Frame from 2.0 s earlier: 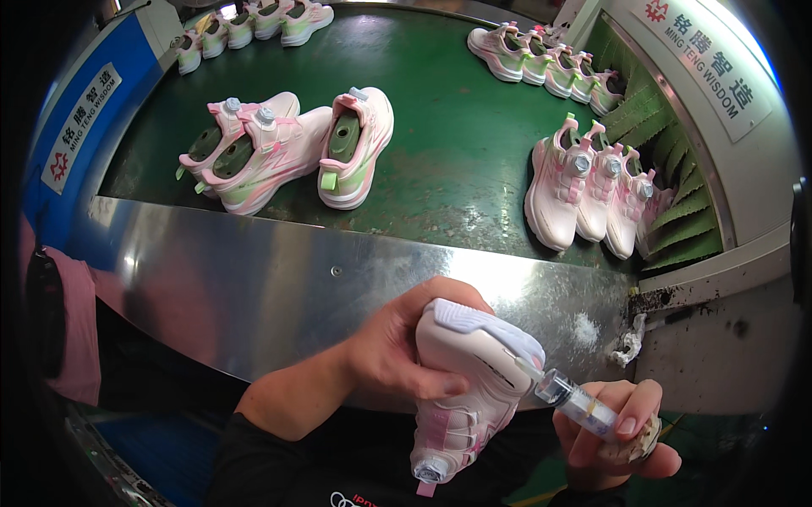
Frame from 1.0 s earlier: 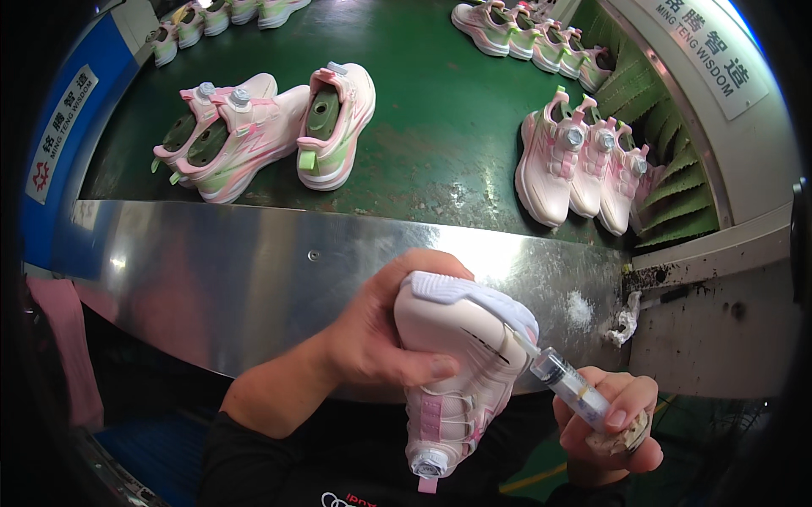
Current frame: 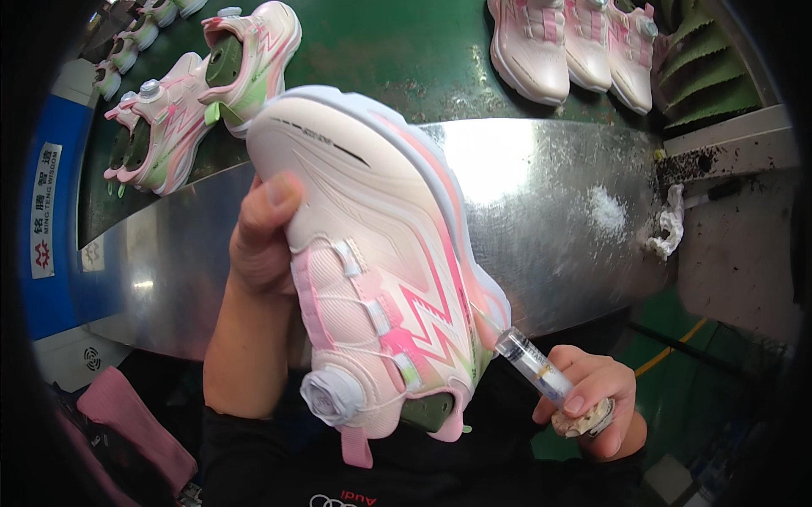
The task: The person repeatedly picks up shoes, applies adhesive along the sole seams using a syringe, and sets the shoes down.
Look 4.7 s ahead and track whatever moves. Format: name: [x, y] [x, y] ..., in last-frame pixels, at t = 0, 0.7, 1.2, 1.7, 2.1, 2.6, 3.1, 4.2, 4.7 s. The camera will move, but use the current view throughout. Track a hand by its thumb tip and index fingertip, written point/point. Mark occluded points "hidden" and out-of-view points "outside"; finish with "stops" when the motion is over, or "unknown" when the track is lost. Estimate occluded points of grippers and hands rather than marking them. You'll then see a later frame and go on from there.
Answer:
clear adhesive syringe: [539, 369] [532, 385] [509, 361] [494, 373] [489, 394] [534, 464] [590, 468] [566, 443] [619, 427]
pink and white sneaker: [378, 266] [372, 275] [343, 285] [363, 333] [381, 340] [403, 355] [472, 356] [501, 328] [441, 349]
left hand: [272, 190]/[343, 135] [262, 147]/[331, 128] [231, 256]/[253, 229] [279, 395]/[286, 350] [344, 441]/[348, 369] [424, 434]/[450, 395] [507, 415]/[526, 341] [539, 394]/[568, 361] [480, 438]/[520, 397]
right hand: [610, 461]/[566, 410] [575, 458]/[550, 418] [538, 444]/[522, 398] [504, 456]/[503, 414] [499, 480]/[500, 440] outside/[539, 504] outside [525, 470]/[535, 472] [543, 482]/[583, 461]

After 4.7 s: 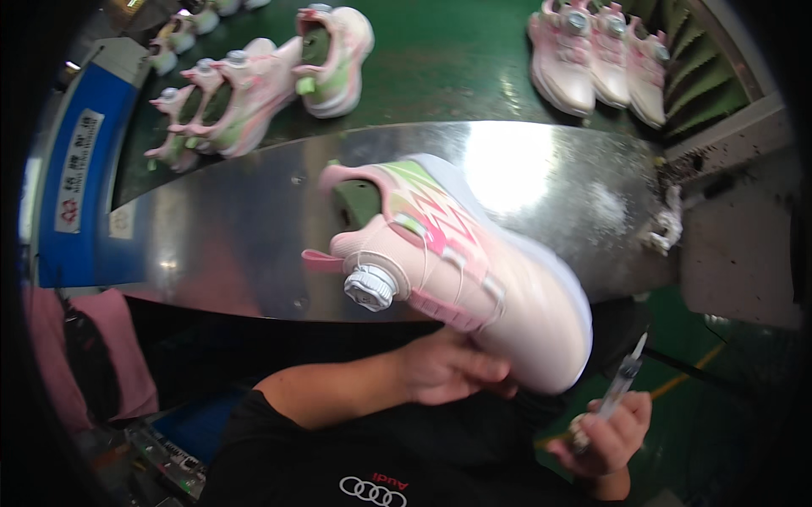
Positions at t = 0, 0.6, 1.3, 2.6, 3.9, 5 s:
clear adhesive syringe: [618, 387] [586, 276] [621, 245] [621, 261] [547, 240] [552, 256]
pink and white sneaker: [457, 266] [513, 43] stops
pink and white sneaker: [334, 58] [334, 58] [338, 53] [419, 184] [411, 252] [394, 220]
left hand: [486, 376]/[522, 340] [478, 110]/[486, 115] [337, 78]/[307, 44] [425, 111]/[413, 94] [407, 277]/[425, 162] [374, 216]/[392, 131]
right hand: [543, 447]/[583, 419] [579, 329]/[573, 306] [627, 283]/[629, 273] [637, 338]/[627, 283] [739, 340]/[614, 275] [671, 355]/[596, 292]

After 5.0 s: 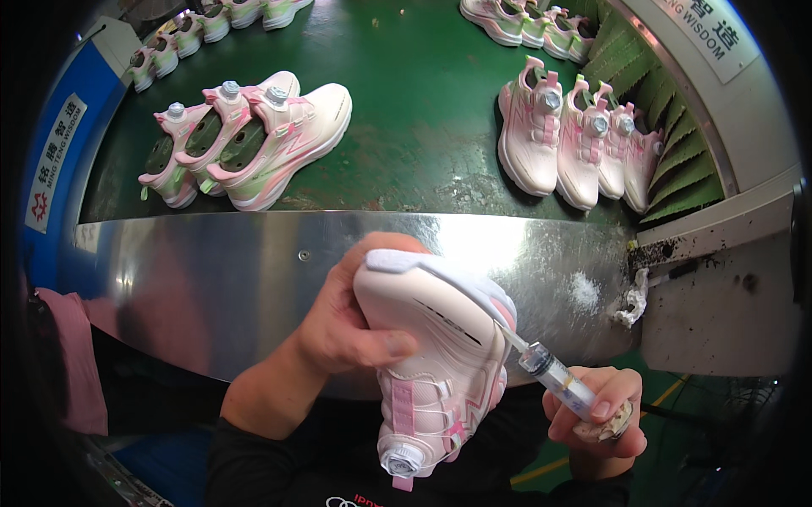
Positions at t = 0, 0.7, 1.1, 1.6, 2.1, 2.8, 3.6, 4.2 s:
clear adhesive syringe: [562, 383] [527, 400] [521, 429] [514, 416] [489, 402] [485, 422] [562, 486] [566, 480]
pink and white sneaker: [431, 355] [401, 318] [390, 317] [387, 322] [351, 344] [397, 378] [449, 392] [469, 373]
left hand: [412, 352]/[420, 248] [350, 258]/[397, 227] [350, 234]/[406, 222] [357, 229]/[403, 227] [282, 339]/[281, 306] [351, 466]/[344, 400] [476, 431]/[501, 398] [511, 430]/[522, 368]
right hand: [645, 449]/[594, 411] [585, 464]/[551, 428] [572, 483]/[541, 455] [552, 470]/[530, 442] [503, 463]/[500, 431] [495, 489]/[496, 454] outside outside

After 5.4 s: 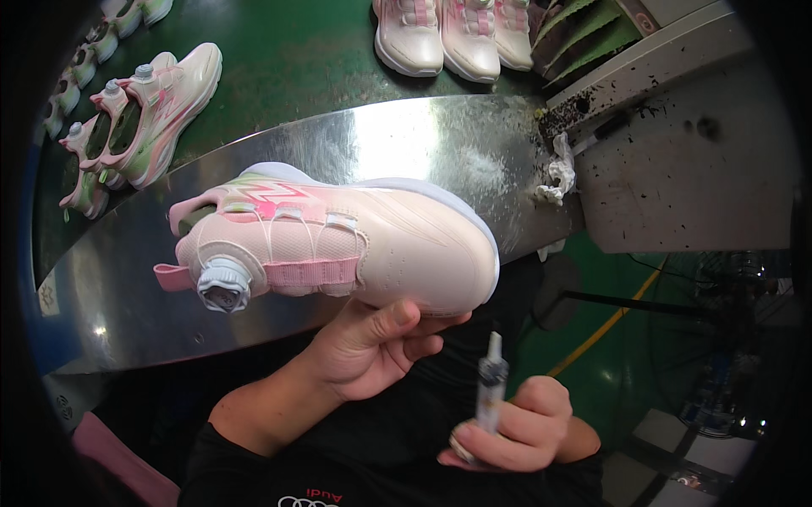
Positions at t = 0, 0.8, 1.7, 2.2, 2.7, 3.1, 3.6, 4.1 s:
clear adhesive syringe: [490, 395] [536, 341] [501, 228] [492, 230] [493, 232] [493, 214] [486, 220] [490, 198]
pink and white sneaker: [332, 241] [348, 234] [296, 209] [364, 24] stops
pink and white sneaker: [165, 117] [165, 117] [165, 117] [165, 117] [208, 78] [215, 196] [242, 204] [213, 210]
left hand: [404, 305]/[442, 275] [411, 293]/[448, 262] [284, 302]/[302, 237] [152, 196]/[138, 172] [194, 111]/[177, 71] [223, 313]/[158, 233] [212, 128]/[212, 133] [226, 183]/[239, 109]
right hand: [455, 438]/[466, 433] [450, 373]/[487, 369] [465, 280]/[483, 247] [458, 289]/[479, 250] [462, 293]/[483, 253] [474, 267]/[486, 225] [470, 271]/[478, 229] [564, 328]/[521, 212]

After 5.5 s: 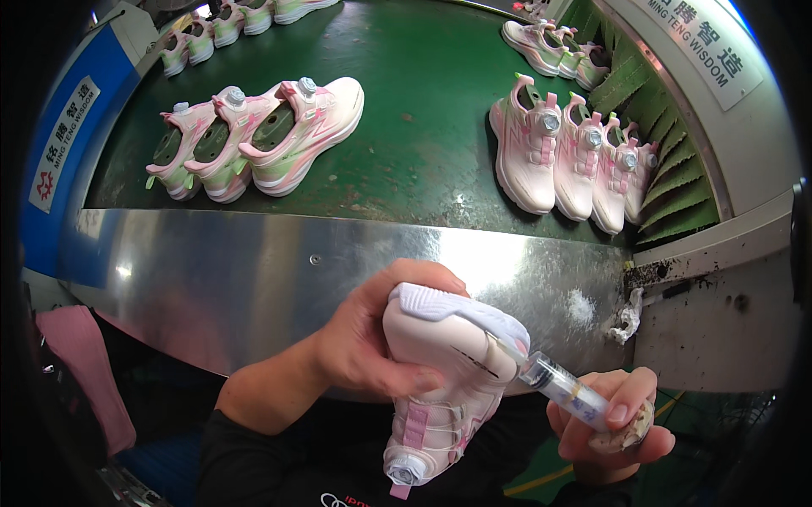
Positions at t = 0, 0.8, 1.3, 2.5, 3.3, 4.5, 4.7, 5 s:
clear adhesive syringe: [571, 395] [529, 384] [516, 425] [491, 407] [484, 414] [563, 487] [564, 486] [548, 481]
pink and white sneaker: [450, 378] [441, 321] [447, 326] [393, 344] [364, 374] [462, 380] [465, 377] [482, 372]
left hand: [437, 390]/[458, 283] [397, 281]/[428, 234] [368, 235]/[423, 224] [321, 315]/[332, 282] [324, 436]/[319, 383] [487, 447]/[512, 391] [497, 445]/[521, 380] [516, 424]/[533, 382]
right hand: [672, 441]/[612, 413] [593, 442]/[548, 407] [568, 479]/[536, 449] [509, 468]/[500, 435] [490, 476]/[489, 444] outside outside outside

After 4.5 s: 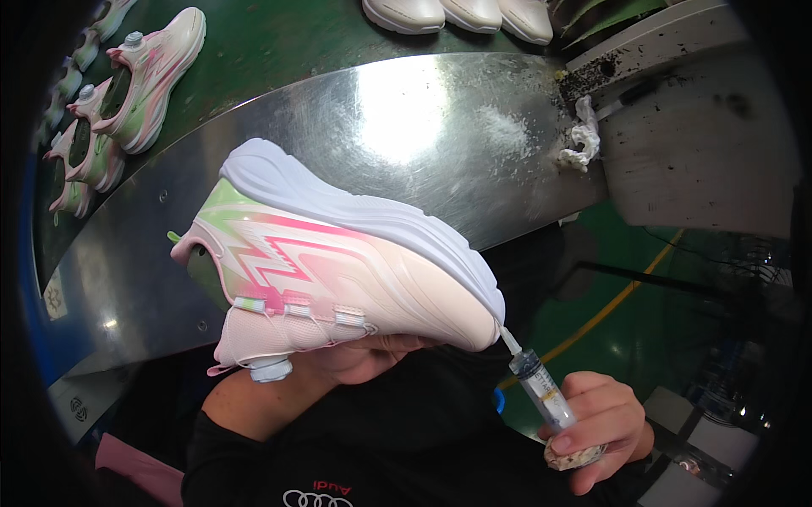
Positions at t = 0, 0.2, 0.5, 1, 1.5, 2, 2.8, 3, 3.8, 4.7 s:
clear adhesive syringe: [544, 393] [548, 388] [523, 381] [504, 356] [510, 254] [392, 236] [343, 235] [345, 237] [451, 165] [493, 179]
pink and white sneaker: [343, 260] [336, 254] [344, 240] [353, 209] [261, 277] [244, 276] [239, 280] [238, 281] [275, 22] [336, 3]
pink and white sneaker: [150, 80] [150, 80] [150, 80] [150, 80] [150, 80] [150, 80] [150, 80] [150, 80] [150, 80] [170, 60]
left hand: [412, 348]/[428, 256] [422, 342]/[433, 237] [431, 305]/[442, 234] [432, 277]/[469, 244] [236, 393]/[259, 336] [253, 398]/[145, 290] [256, 342]/[188, 287] [255, 344]/[188, 294] outside [170, 89]/[147, 59]
right hand: [566, 498]/[549, 447] [549, 495]/[543, 444] [487, 458]/[502, 430] [465, 401]/[481, 392] [466, 342]/[491, 296] [371, 330]/[374, 273] [346, 335]/[336, 275] [344, 338]/[338, 277] [410, 243]/[435, 190] [475, 247]/[488, 206]

